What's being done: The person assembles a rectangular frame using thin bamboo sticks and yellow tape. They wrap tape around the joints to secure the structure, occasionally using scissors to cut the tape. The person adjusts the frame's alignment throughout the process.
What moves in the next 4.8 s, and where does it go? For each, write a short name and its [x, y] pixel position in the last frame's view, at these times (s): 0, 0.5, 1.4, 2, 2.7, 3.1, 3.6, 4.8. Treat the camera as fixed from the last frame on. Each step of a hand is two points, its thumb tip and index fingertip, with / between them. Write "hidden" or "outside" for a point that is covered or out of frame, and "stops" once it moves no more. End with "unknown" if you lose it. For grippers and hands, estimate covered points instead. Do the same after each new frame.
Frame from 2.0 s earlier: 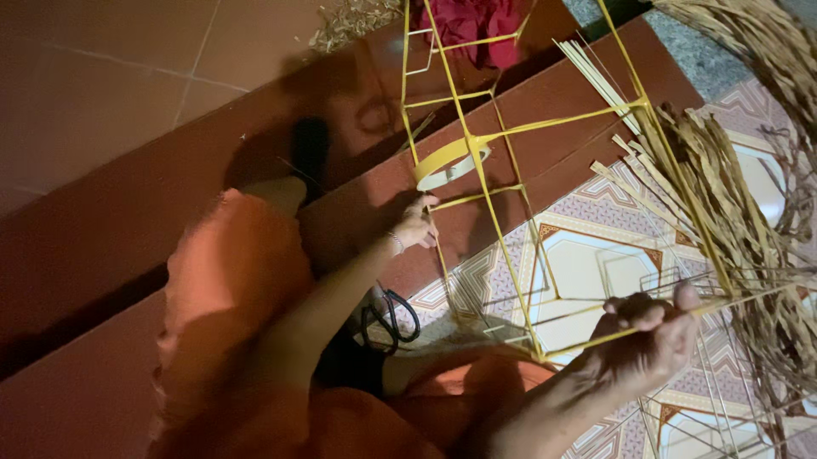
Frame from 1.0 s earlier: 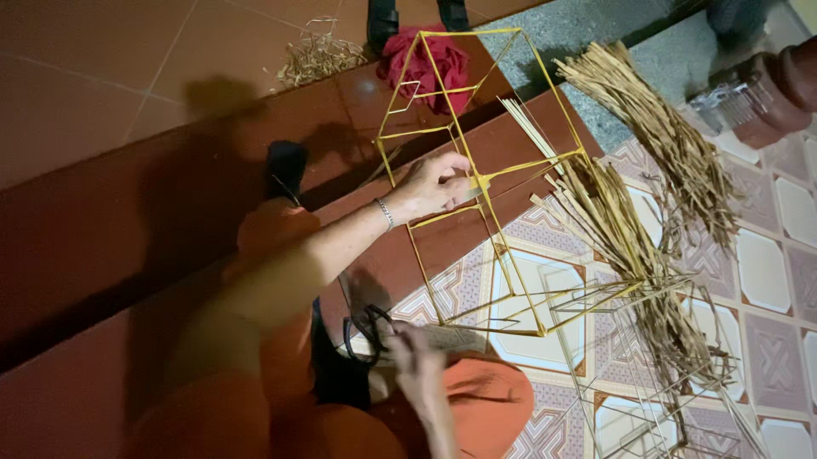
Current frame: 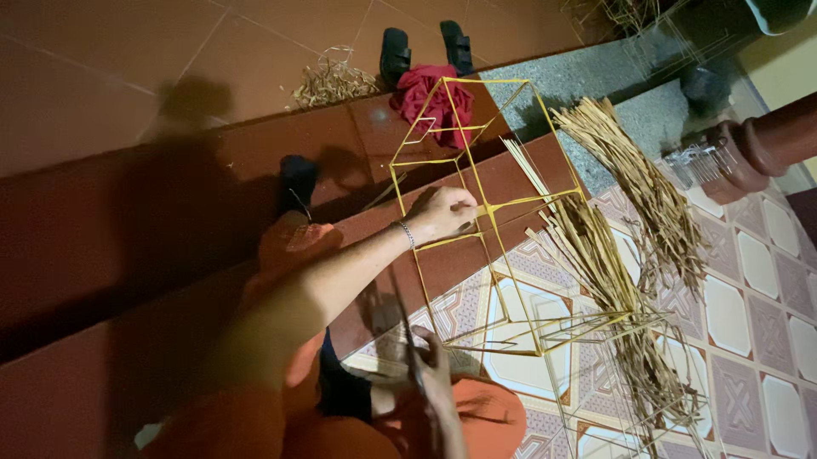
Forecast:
yellow-taped bamboo frame: [506, 217] [506, 217] [506, 217] [506, 217] [510, 216] [511, 220] [509, 236] [517, 240]
roll of yellow tape: [453, 223] [461, 227] [457, 233] [449, 237] [462, 245] [472, 249] [446, 257] [456, 278]
black-handled scissors: [411, 347] [520, 336] [526, 274] [508, 290] [377, 325] [377, 327] [383, 329] [384, 327]
left hand: [474, 212]/[471, 210] [479, 213]/[477, 212] [481, 218]/[477, 219] [470, 229]/[467, 229] [480, 214]/[480, 216] [487, 216]/[486, 217] [469, 242]/[466, 241] [463, 269]/[463, 264]
right hand: [408, 350]/[414, 331] [561, 363]/[514, 357] [537, 263]/[529, 298] [507, 285]/[501, 310] [371, 338]/[391, 319] [366, 348]/[388, 319] [409, 344]/[421, 328] [508, 269]/[503, 278]

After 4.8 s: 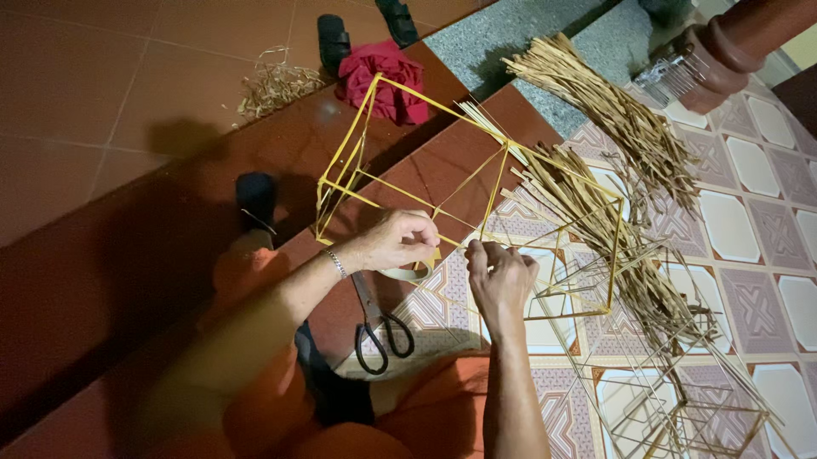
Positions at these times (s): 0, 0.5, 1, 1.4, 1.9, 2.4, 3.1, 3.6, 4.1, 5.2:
yellow-taped bamboo frame: [470, 210] [471, 216] [468, 219] [469, 215] [458, 202] [461, 204] [448, 204] stops
right hand: [473, 241]/[472, 250] [479, 225]/[471, 236] [490, 192]/[491, 199] [485, 200]/[481, 208] [474, 227]/[488, 216] [571, 288]/[584, 279] [594, 299]/[577, 296] [583, 302]/[580, 312] [587, 306]/[581, 300] [583, 304]/[579, 303]

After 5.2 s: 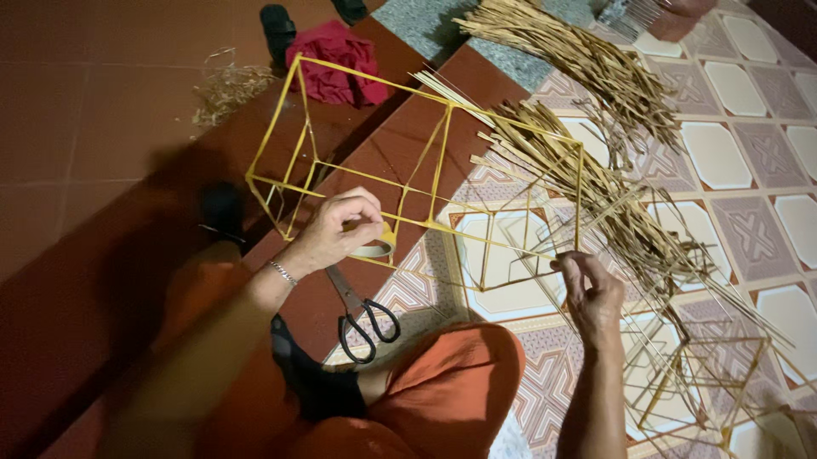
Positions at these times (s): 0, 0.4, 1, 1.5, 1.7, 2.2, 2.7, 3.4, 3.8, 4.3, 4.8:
yellow-taped bamboo frame: [414, 181] [420, 186] [415, 186] [416, 186] [417, 186] [422, 185] [425, 186] [422, 169] [443, 151] [434, 198] [417, 199]
roll of yellow tape: [370, 241] [368, 239] [367, 245] [367, 247] [368, 246] [370, 247] [369, 250] [365, 251] [355, 245] [356, 245] [352, 271]
left hand: [379, 229]/[375, 226] [378, 228]/[374, 225] [381, 231]/[374, 229] [383, 232]/[377, 231] [382, 232]/[376, 230] [384, 236]/[377, 234] [384, 241]/[376, 237] [378, 240]/[372, 239] [364, 241]/[358, 242] [362, 229]/[359, 231] [370, 260]/[364, 258]
right hand: [563, 260]/[560, 259] [564, 255]/[568, 262] [427, 230]/[435, 226] [422, 219]/[432, 233] [433, 212]/[433, 220] [437, 169]/[449, 177] [435, 135]/[442, 151] [428, 189]/[427, 192] [419, 196]/[418, 194] [388, 264]/[395, 269] [381, 293]/[386, 293]

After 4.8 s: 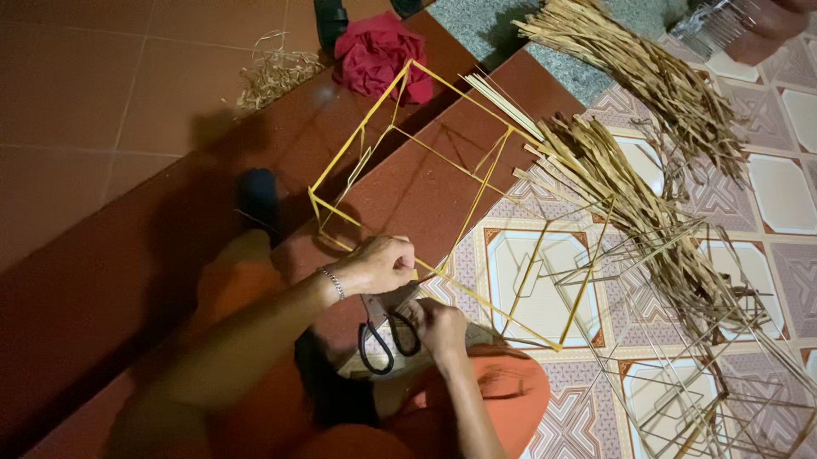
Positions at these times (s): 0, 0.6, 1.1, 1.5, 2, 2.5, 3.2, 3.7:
roll of yellow tape: [389, 280] [380, 294] [383, 293] [384, 292] [386, 293] [387, 297] stops
left hand: [409, 271]/[403, 268] [416, 281]/[412, 279] [415, 283]/[410, 282] [413, 282]/[409, 284] [418, 282]/[412, 284] [415, 287]/[411, 283] [416, 290]/[413, 287] [409, 288]/[407, 286]
right hand: [415, 304]/[419, 304] [469, 215]/[478, 217] [481, 187]/[472, 193] [497, 169]/[486, 170] [495, 169]/[483, 180] [468, 224]/[459, 233] [448, 283]/[451, 266] [443, 293]/[442, 281]

